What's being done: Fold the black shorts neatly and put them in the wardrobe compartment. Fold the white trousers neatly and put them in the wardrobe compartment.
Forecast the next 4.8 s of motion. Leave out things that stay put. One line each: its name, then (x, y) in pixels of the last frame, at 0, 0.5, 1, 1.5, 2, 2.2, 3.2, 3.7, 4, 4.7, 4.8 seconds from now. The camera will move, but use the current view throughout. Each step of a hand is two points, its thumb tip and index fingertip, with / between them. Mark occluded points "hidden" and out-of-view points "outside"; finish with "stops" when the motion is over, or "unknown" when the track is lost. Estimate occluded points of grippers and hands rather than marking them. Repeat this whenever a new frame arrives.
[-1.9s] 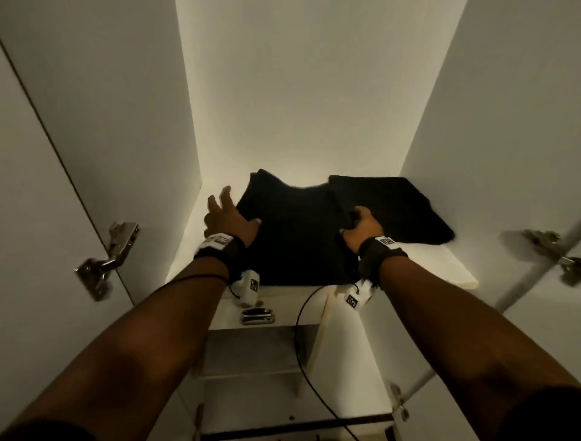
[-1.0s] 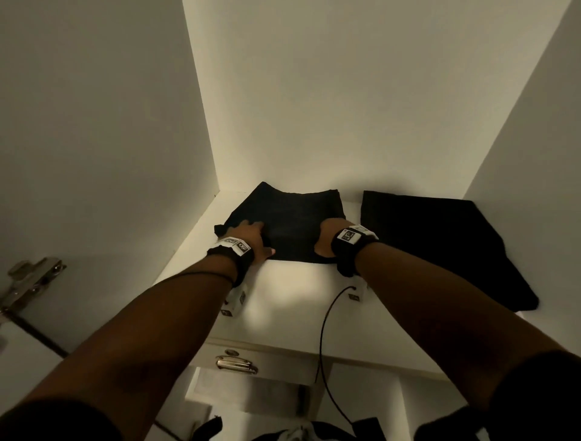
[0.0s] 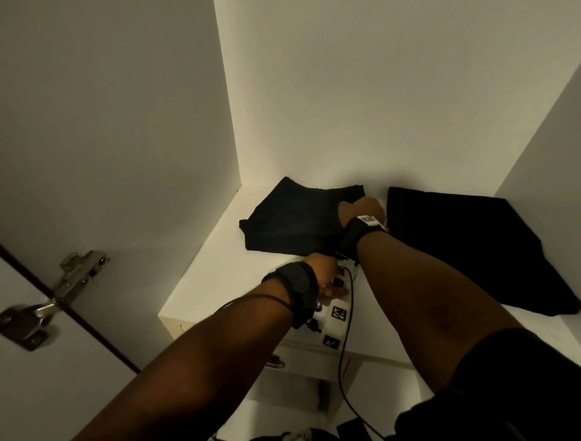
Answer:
left hand: (338, 268)/(336, 271) (325, 237)/(345, 254) (335, 235)/(347, 253) (331, 233)/(323, 243) (292, 252)/(278, 225) (292, 251)/(279, 225) (303, 309)/(291, 281) outside outside outside unknown
right hand: (340, 204)/(349, 213) (320, 182)/(322, 191) (364, 188)/(363, 203) (336, 230)/(351, 226) (316, 254)/(335, 217) (317, 255)/(336, 218) (312, 314)/(323, 265) outside outside unknown

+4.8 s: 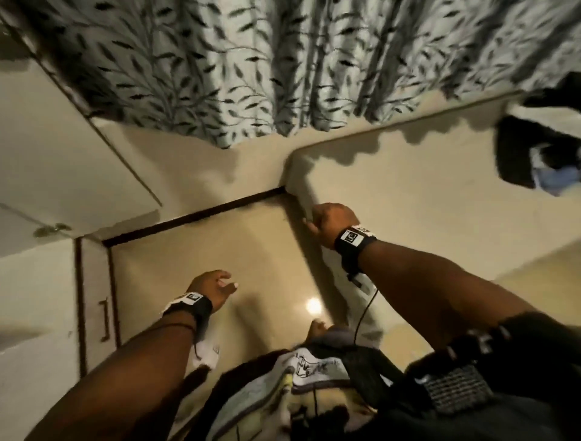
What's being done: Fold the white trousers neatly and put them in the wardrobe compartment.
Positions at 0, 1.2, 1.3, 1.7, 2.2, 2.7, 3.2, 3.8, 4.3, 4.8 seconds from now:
white trousers: (552, 118) (552, 118) (552, 118) (552, 118) (552, 118) outside outside (492, 129) (499, 127) (491, 103)
left hand: (238, 286)/(230, 280) (556, 267)/(548, 267) (571, 258)/(563, 256) outside outside outside outside outside outside outside
right hand: (307, 222)/(318, 226) outside outside outside outside outside outside outside outside outside

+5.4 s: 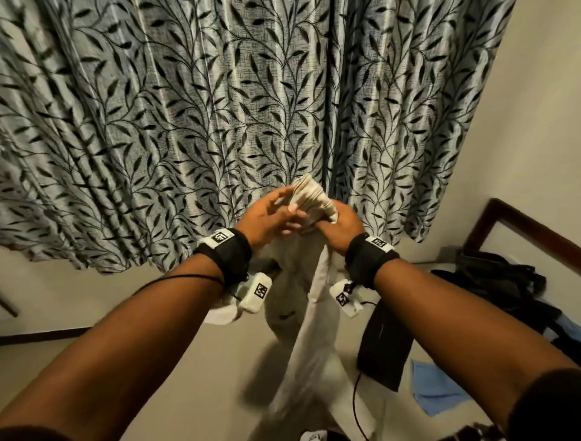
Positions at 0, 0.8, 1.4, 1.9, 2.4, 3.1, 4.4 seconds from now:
white trousers: (309, 296) (348, 293) (354, 287) (336, 285) (303, 289) (305, 238) (304, 240)
left hand: (299, 205)/(296, 195) (237, 298)/(232, 287) (271, 321)/(279, 264) (263, 227)/(253, 227) (231, 196)/(216, 198) (238, 152)/(228, 157) (267, 153)/(219, 116)
right hand: (317, 225)/(309, 212) (395, 209)/(390, 205) (395, 212)/(382, 194) (405, 252)/(386, 214) (406, 238)/(426, 228) (358, 133)/(375, 134) (335, 120)/(324, 99)

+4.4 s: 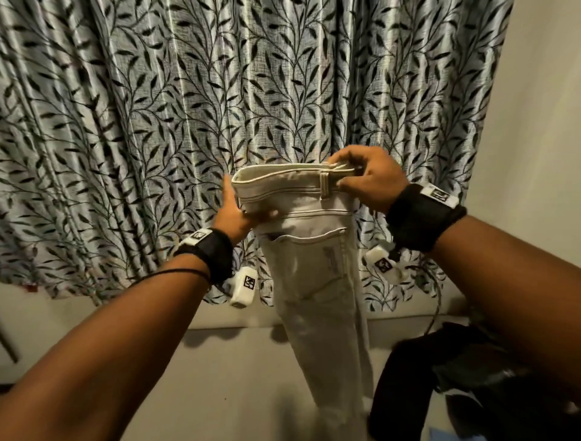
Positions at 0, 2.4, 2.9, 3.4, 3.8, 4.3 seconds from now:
white trousers: (313, 286) hidden outside outside outside outside

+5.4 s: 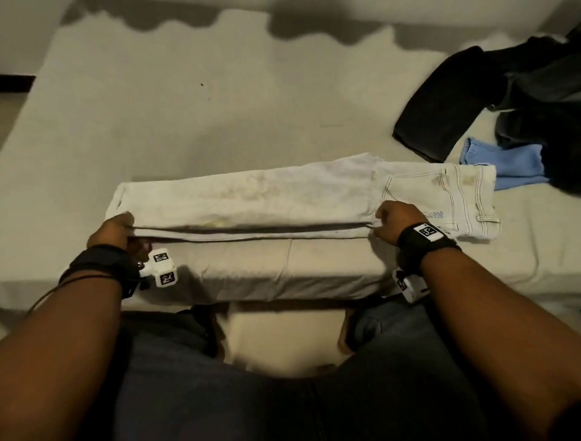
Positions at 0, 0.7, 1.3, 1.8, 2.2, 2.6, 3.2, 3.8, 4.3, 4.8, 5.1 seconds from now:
white trousers: (313, 198) (313, 203) (311, 201) (311, 201) (311, 201) (311, 201) (311, 201) (311, 201) (311, 201) (308, 201) (352, 200)
left hand: (134, 216)/(135, 214) (137, 228)/(136, 225) (268, 223)/(270, 199) (211, 230)/(175, 189) (256, 243)/(243, 208) (245, 246)/(224, 205) (236, 248)/(214, 214) (248, 243)/(223, 206) (206, 224)/(178, 206) (147, 214)/(139, 217) (238, 196)/(233, 178)
right hand: (372, 233)/(377, 220) (379, 234)/(378, 228) (269, 224)/(277, 188) (320, 207)/(345, 167) (283, 253)/(293, 205) (381, 236)/(407, 206) (380, 193)/(403, 164) (337, 192)/(356, 162) (275, 252)/(281, 203) (284, 224)/(292, 194) (291, 184)/(290, 196)

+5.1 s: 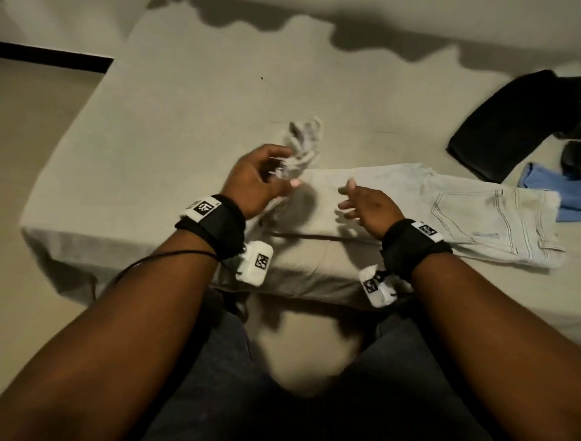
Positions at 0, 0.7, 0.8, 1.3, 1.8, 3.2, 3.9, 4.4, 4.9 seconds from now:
white trousers: (409, 202) (415, 202) (418, 202) (420, 203) (420, 203) (425, 209) (324, 209) stops
left hand: (295, 179)/(293, 162) (320, 222)/(322, 187) (316, 199)/(315, 183) (340, 217)/(346, 198) (347, 197)/(342, 176) (336, 192)/(312, 199) (327, 278)/(322, 223) (328, 230)/(304, 194) (329, 227)/(303, 195)
right hand: (346, 177)/(340, 192) (353, 212)/(359, 215) (355, 215)/(359, 216) (365, 183)/(355, 195) (408, 212)/(409, 203) (395, 224)/(408, 216) (323, 263)/(335, 218) (327, 217)/(348, 189) (381, 211)/(416, 184)

